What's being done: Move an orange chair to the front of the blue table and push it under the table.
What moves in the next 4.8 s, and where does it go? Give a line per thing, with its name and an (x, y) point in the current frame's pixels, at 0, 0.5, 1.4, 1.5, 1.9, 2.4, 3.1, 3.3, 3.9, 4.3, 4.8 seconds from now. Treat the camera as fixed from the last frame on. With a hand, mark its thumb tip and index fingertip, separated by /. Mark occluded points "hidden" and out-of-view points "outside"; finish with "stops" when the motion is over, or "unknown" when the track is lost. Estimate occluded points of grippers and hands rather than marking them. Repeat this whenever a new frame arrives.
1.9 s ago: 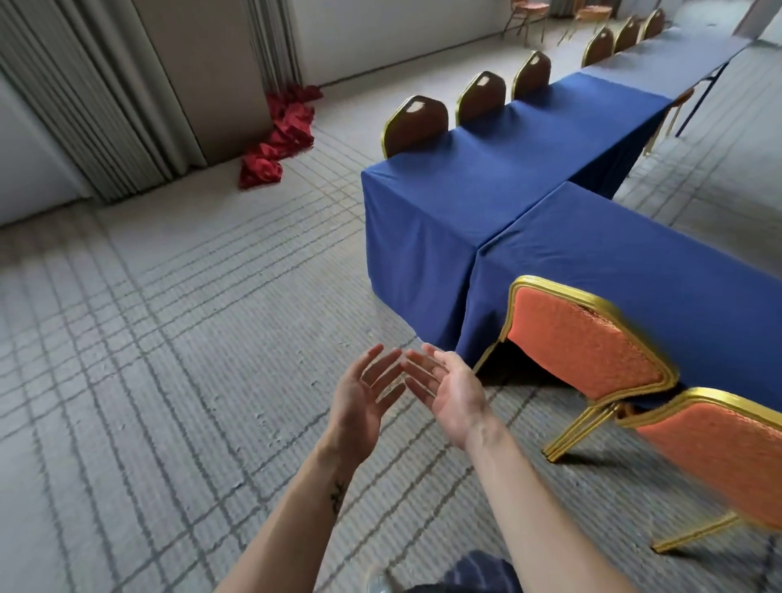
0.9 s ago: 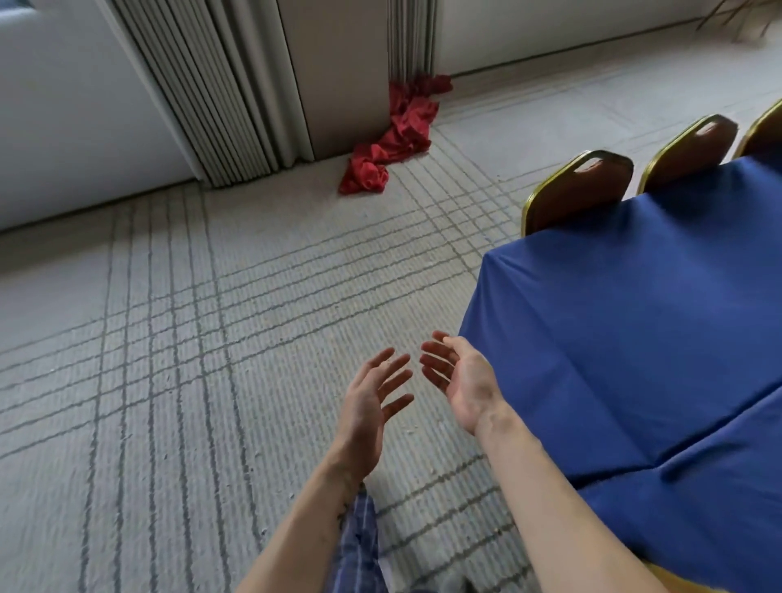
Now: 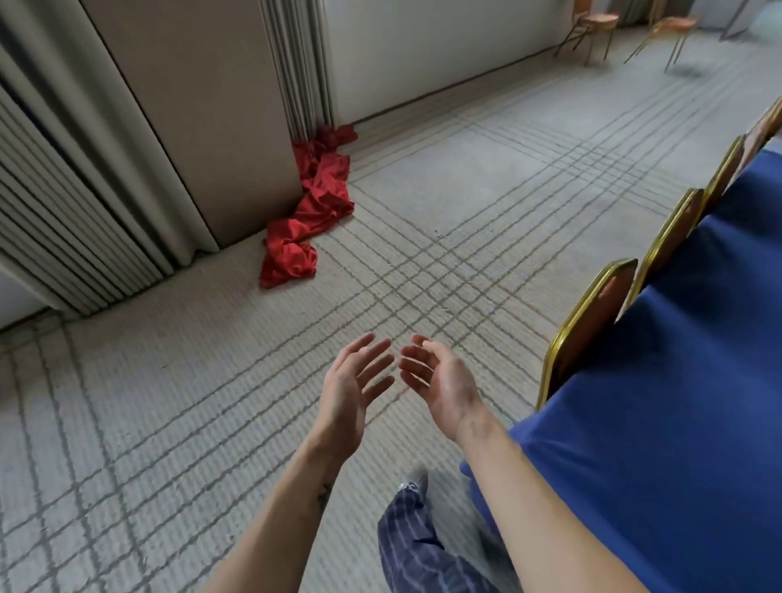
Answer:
left hand: (370, 349)/(377, 337) (394, 188)/(400, 186) (456, 69)/(461, 71) (469, 64)/(473, 67) (495, 41)/(500, 47) (499, 21)/(503, 26) (529, 3)/(532, 6) outside outside outside outside
right hand: (424, 343)/(407, 342) (437, 188)/(425, 188) (480, 80)/(474, 81) (494, 74)/(489, 73) (523, 49)/(519, 48) (523, 24)/(518, 25) (548, 2)/(545, 1) outside outside outside outside

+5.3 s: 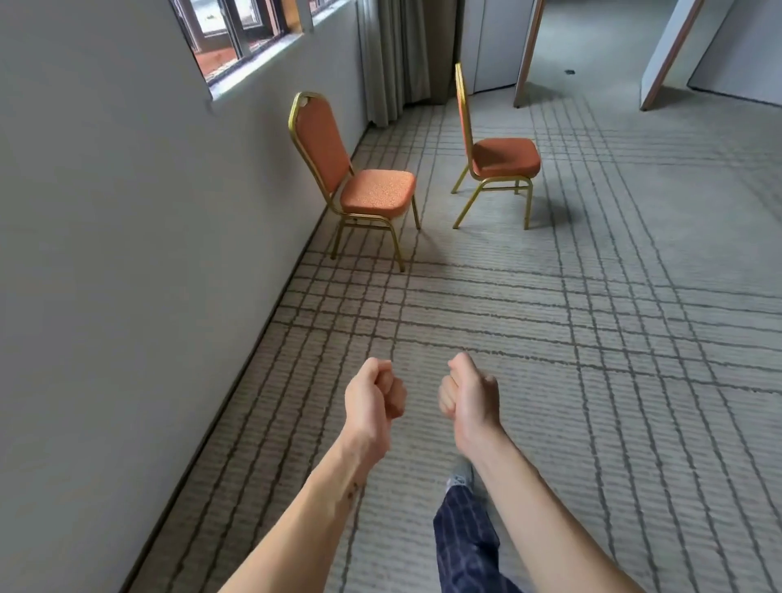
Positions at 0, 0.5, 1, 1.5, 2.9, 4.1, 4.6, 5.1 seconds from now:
orange chair with gold frame: (349, 177) (349, 177) (349, 177) (349, 177) (346, 183) (398, 182) stops
left hand: (389, 370)/(371, 388) (381, 196)/(394, 202) (345, 120)/(345, 128) (332, 95)/(334, 95) (304, 79)/(310, 84) (389, 68)/(396, 64) (410, 71)/(413, 68) (403, 75)/(405, 76)
right hand: (449, 366)/(474, 382) (390, 184)/(377, 194) (350, 125)/(346, 131) (337, 101)/(331, 101) (293, 95)/(304, 98) (390, 77)/(392, 74) (406, 71)/(404, 75) (401, 77)/(395, 76)

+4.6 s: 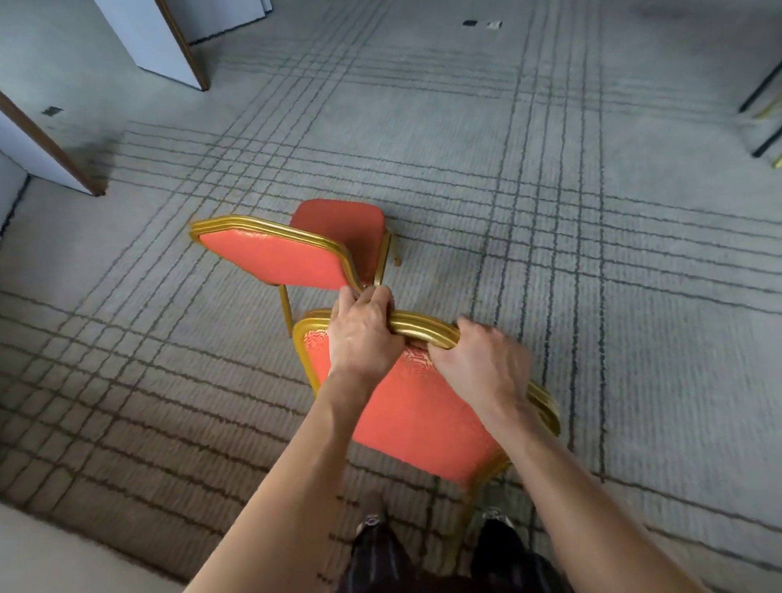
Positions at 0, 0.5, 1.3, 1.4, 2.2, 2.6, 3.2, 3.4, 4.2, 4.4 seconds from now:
orange chair with gold frame: (418, 422) (423, 430) (478, 455) (503, 452) (712, 387) outside outside outside outside outside
left hand: (390, 329)/(387, 316) (392, 354)/(391, 348) (516, 355)/(512, 349) (563, 345)/(558, 342) outside outside outside outside outside outside
right hand: (436, 339)/(462, 349) (451, 361)/(463, 379) (572, 376)/(606, 408) (616, 372)/(659, 402) outside outside outside outside outside outside

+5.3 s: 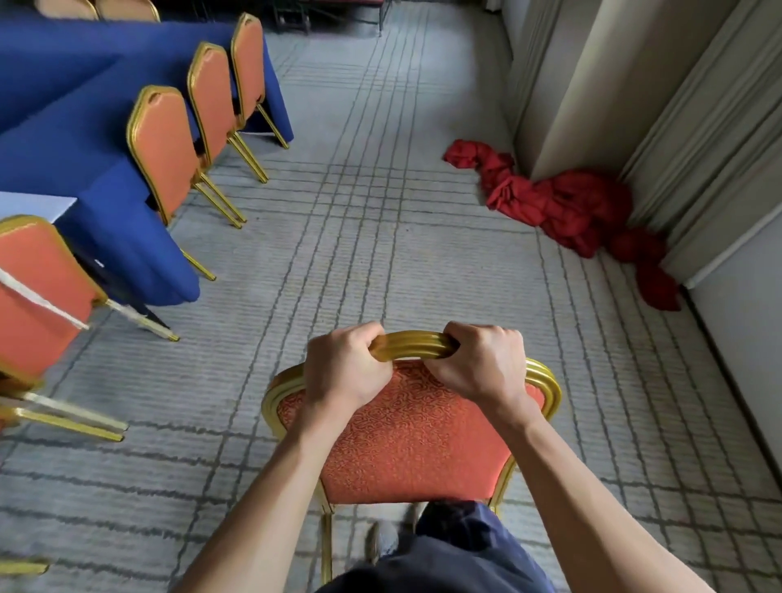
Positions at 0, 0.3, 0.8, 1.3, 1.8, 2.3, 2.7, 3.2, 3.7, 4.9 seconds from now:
orange chair with gold frame: (412, 443) (402, 295) (398, 150) (381, 75) (388, 43) (383, 17) outside outside outside outside
left hand: (374, 351)/(369, 352) (379, 235)/(375, 233) (374, 112)/(369, 110) (369, 51)/(364, 46) (378, 25)/(375, 18) (372, 5)/(371, 3) outside outside outside outside
right hand: (428, 346)/(464, 354) (418, 235)/(441, 241) (403, 108)/(421, 112) (390, 43)/(405, 48) (396, 27)/(407, 28) (388, 4)/(397, 2) outside outside outside outside

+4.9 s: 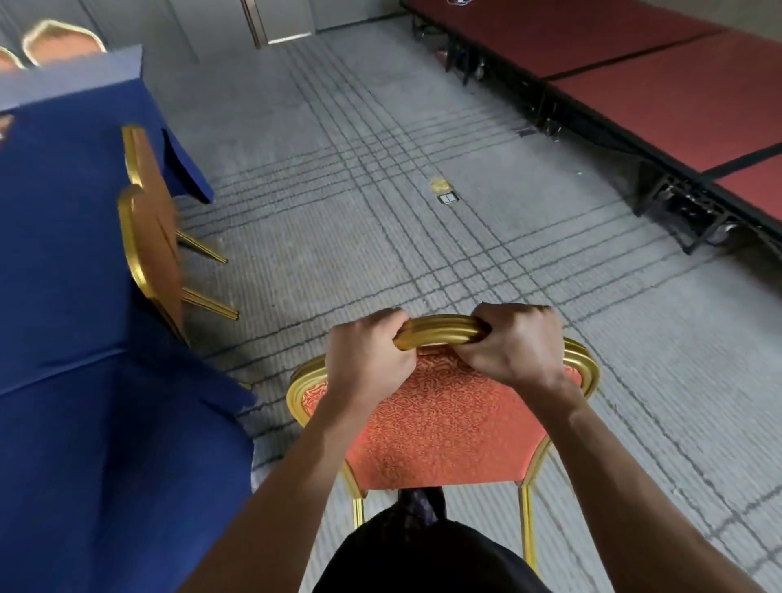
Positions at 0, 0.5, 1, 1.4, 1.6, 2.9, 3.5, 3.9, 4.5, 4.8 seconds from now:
orange chair with gold frame: (440, 428) (393, 225) (362, 138) (328, 99) (308, 85) (191, 38) (146, 39) (145, 41) (150, 39) (156, 41)
left hand: (396, 343)/(392, 344) (358, 194)/(356, 188) (334, 122)/(335, 115) (299, 87)/(299, 79) (284, 77)/(282, 69) (169, 39)/(164, 32) (129, 47)/(123, 40) (123, 48)/(117, 46) (127, 48)/(126, 48) (130, 44)/(130, 46)
right hand: (457, 327)/(489, 337) (401, 173)/(417, 178) (360, 110)/(375, 107) (318, 77)/(332, 74) (298, 65)/(313, 62) (173, 29)/(181, 27) (124, 32)/(131, 28) (119, 37)/(125, 31) (119, 31)/(124, 29) (125, 35)/(131, 31)

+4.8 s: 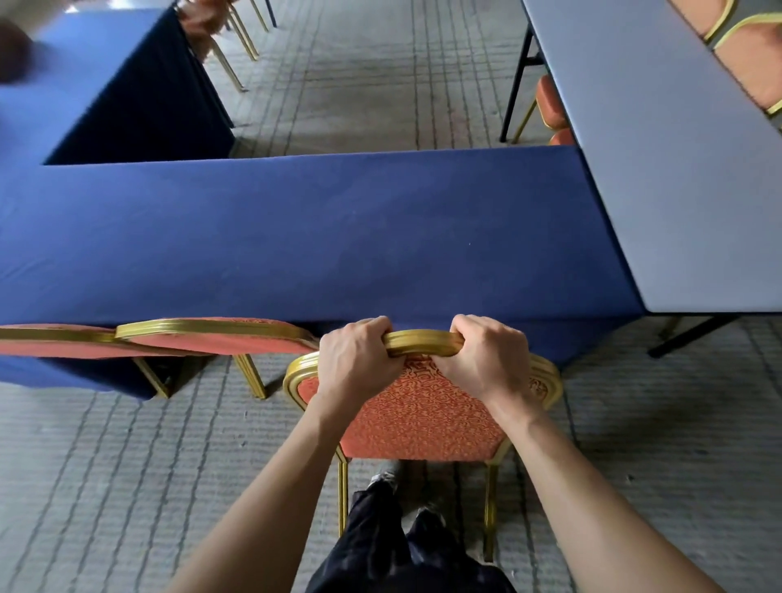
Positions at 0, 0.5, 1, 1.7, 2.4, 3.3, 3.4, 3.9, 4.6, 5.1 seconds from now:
orange chair with gold frame: (419, 418) (407, 505) outside outside outside outside outside (420, 584) (447, 437) (443, 361)
left hand: (398, 347)/(380, 346) (402, 440)/(382, 426) outside outside outside outside outside outside (425, 452)/(427, 454) (421, 373)/(423, 373)
right hand: (430, 335)/(463, 352) (430, 439)/(450, 442) outside outside outside outside outside outside (480, 451)/(484, 455) (472, 370)/(476, 373)

